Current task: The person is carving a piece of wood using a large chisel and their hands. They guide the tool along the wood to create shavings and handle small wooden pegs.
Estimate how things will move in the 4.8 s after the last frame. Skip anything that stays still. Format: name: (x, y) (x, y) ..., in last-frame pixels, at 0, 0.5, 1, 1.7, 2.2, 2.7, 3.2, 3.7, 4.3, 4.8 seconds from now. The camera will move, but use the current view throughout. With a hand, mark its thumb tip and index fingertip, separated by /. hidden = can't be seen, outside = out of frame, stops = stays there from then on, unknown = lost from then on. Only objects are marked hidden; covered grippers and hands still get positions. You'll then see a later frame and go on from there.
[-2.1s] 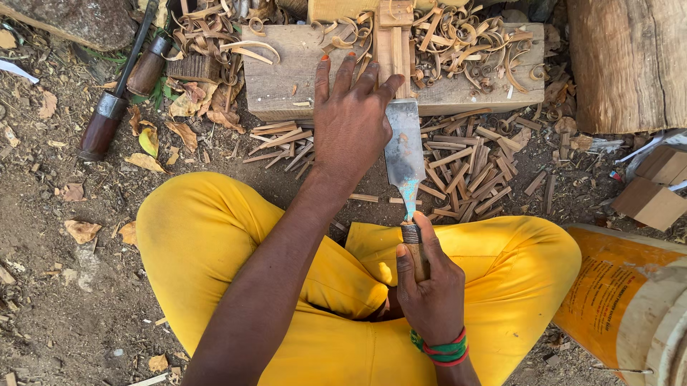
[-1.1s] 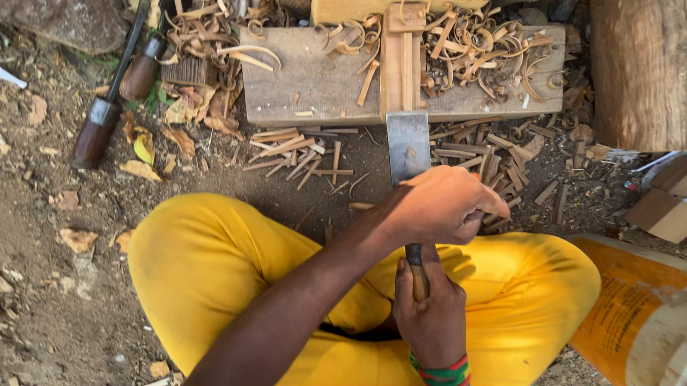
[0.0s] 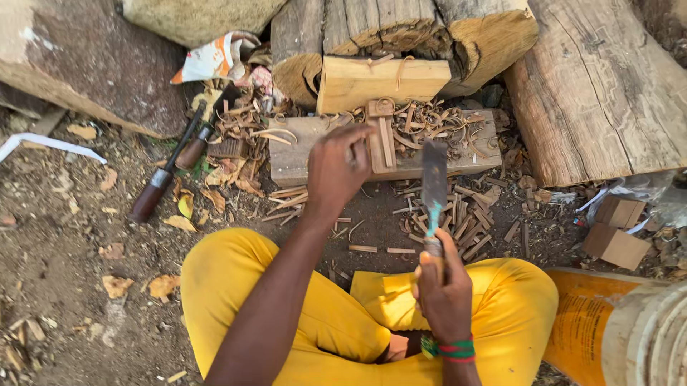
wide flat chisel with wooden handle: (434, 209) (417, 235) (413, 235) (418, 233) (410, 232) (396, 235) (393, 233) (393, 228) (392, 208) (386, 174)
thin wooden peg: (385, 143) (380, 137) (377, 135) (381, 134) (379, 133) (378, 132) (376, 131) (375, 129) (382, 135) (382, 135)
left hand: (356, 146)/(373, 133) (382, 178)/(385, 164) (358, 170)/(374, 149) (363, 168)/(381, 145) (352, 172)/(378, 147) (359, 173)/(377, 146) (358, 175)/(375, 146) (361, 176)/(376, 143) (387, 207)/(393, 175) (366, 180)/(384, 149)
right hand: (422, 258)/(430, 231) (411, 280)/(418, 257) (410, 278)/(419, 254) (409, 283)/(425, 256) (404, 284)/(418, 257) (392, 286)/(403, 257) (390, 284)/(402, 257) (390, 275)/(399, 250) (387, 259)/(399, 228) (386, 218)/(390, 190)

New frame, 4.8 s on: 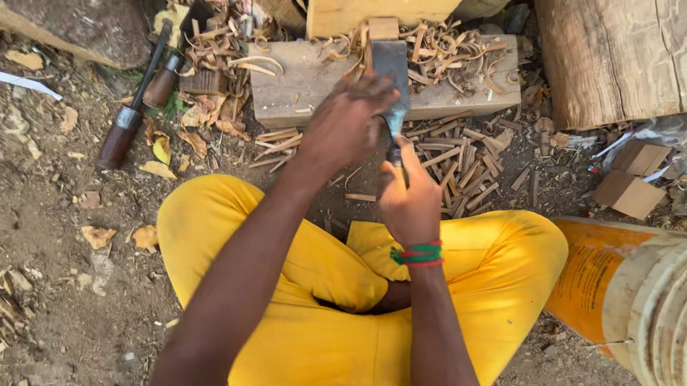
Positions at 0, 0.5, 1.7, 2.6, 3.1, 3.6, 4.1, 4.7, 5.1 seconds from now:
wide flat chisel with wooden handle: (394, 118) (451, 189) (436, 176) (423, 175) (416, 183) (402, 185) stops
left hand: (371, 126)/(391, 89) (372, 82)/(379, 61) (358, 116)/(381, 89) (377, 114)/(379, 87) (366, 113)/(381, 87) (352, 120)/(380, 84) (357, 117)/(380, 87) stops
right hand: (394, 169)/(399, 137) (434, 234)/(448, 208) (422, 224)/(435, 196) (413, 232)/(430, 200) (409, 237)/(425, 205) (401, 238)/(415, 208) stops

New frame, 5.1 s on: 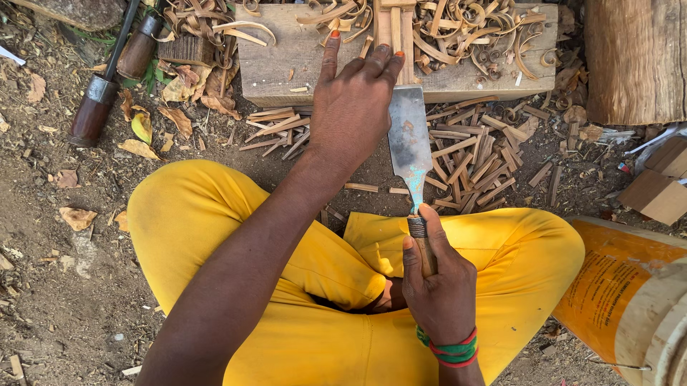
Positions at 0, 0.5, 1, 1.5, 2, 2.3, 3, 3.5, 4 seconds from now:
wide flat chisel with wooden handle: (414, 177) (410, 175) (404, 160) (397, 102) (471, 164) (427, 171) (429, 178) (434, 181) (434, 181)
left hand: (368, 93)/(394, 56) (368, 90)/(395, 55) (405, 153)/(408, 121) (386, 111)/(409, 75) (364, 46)/(383, 20) (360, 41)/(398, 1) (351, 56)/(380, 17) (369, 86)/(400, 70) (372, 78)/(404, 72)
right hand: (406, 239)/(425, 205) (402, 238)/(419, 201) (394, 223)/(409, 184) (386, 165)/(398, 126) (448, 219)/(463, 185) (416, 229)/(431, 200) (419, 233)/(435, 205) (424, 236)/(439, 209) (426, 235)/(440, 211)

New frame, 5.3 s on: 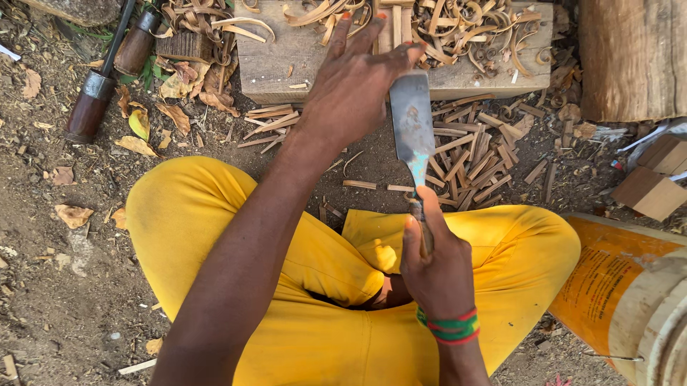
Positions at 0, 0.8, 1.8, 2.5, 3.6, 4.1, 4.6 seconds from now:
wide flat chisel with wooden handle: (416, 163) (411, 105) (416, 155) (408, 91) (465, 148) (437, 179) (425, 173)
left hand: (373, 86)/(423, 43) (404, 116)/(410, 72) (385, 88)/(400, 72) (395, 82)/(396, 61) (396, 90)/(402, 59) (384, 81)/(400, 63) (364, 78)/(398, 64)
right hand: (410, 221)/(418, 188) (392, 162)/(409, 125) (409, 213)/(423, 177) (389, 157)/(399, 122) (447, 201)/(458, 171) (427, 236)/(436, 205) (412, 233)/(430, 199)

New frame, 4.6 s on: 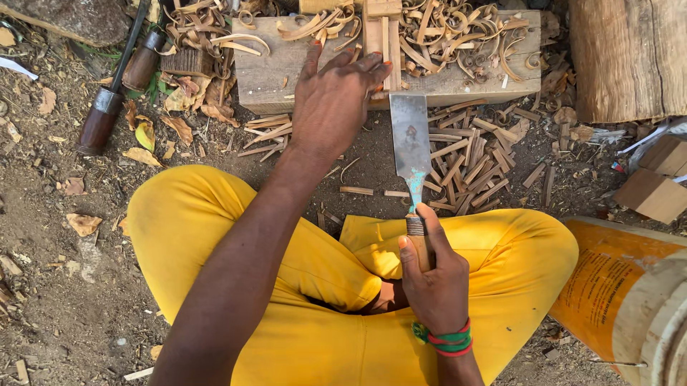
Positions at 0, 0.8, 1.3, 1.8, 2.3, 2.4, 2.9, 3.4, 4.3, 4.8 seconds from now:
wide flat chisel with wooden handle: (414, 180) (400, 176) (401, 167) (394, 129) (415, 109) (461, 137) (431, 179) (414, 170) (395, 113) (430, 177)
left hand: (354, 88)/(386, 74) (358, 93)/(385, 66) (385, 125)/(394, 116) (400, 129)/(399, 103) (365, 67)/(380, 38) (342, 54)/(362, 28) (366, 96)/(393, 55) (364, 89)/(391, 56) (376, 98)/(393, 67) (389, 94)/(393, 56)
right hand: (403, 240)/(420, 206) (390, 233)/(404, 200) (387, 226)/(402, 189) (379, 195)/(393, 157) (402, 171)/(415, 137) (420, 194)/(448, 158) (421, 234)/(442, 202) (406, 227)/(421, 190) (390, 172)/(398, 136) (423, 234)/(440, 205)

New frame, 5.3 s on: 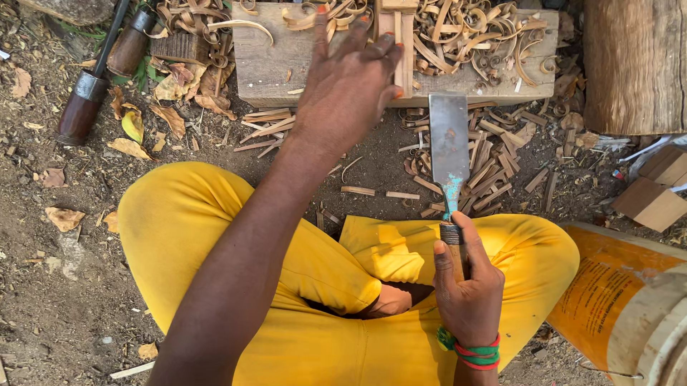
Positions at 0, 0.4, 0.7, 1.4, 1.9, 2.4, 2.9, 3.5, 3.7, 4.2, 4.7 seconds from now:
wide flat chisel with wooden handle: (452, 186) (427, 182) (420, 179) (405, 178) (409, 178) (409, 177) (416, 176) (419, 171) (415, 172) (404, 177) (399, 149)
left hand: (393, 97)/(396, 49) (352, 84)/(394, 48) (352, 89)/(393, 45) (362, 96)/(391, 45) (365, 95)/(392, 45) (366, 97)/(393, 45) (369, 95)/(391, 45) (370, 88)/(388, 41) (370, 84)/(388, 42) (416, 123)/(450, 87) (450, 140)/(493, 132)
right hand: (437, 243)/(457, 214) (417, 240)/(433, 211) (410, 239)/(428, 207) (397, 240)/(413, 209) (398, 238)/(416, 208) (397, 238)/(416, 207) (411, 232)/(425, 204) (419, 226)/(429, 199) (411, 227)/(421, 201) (394, 222)/(407, 190) (390, 211)/(404, 184)

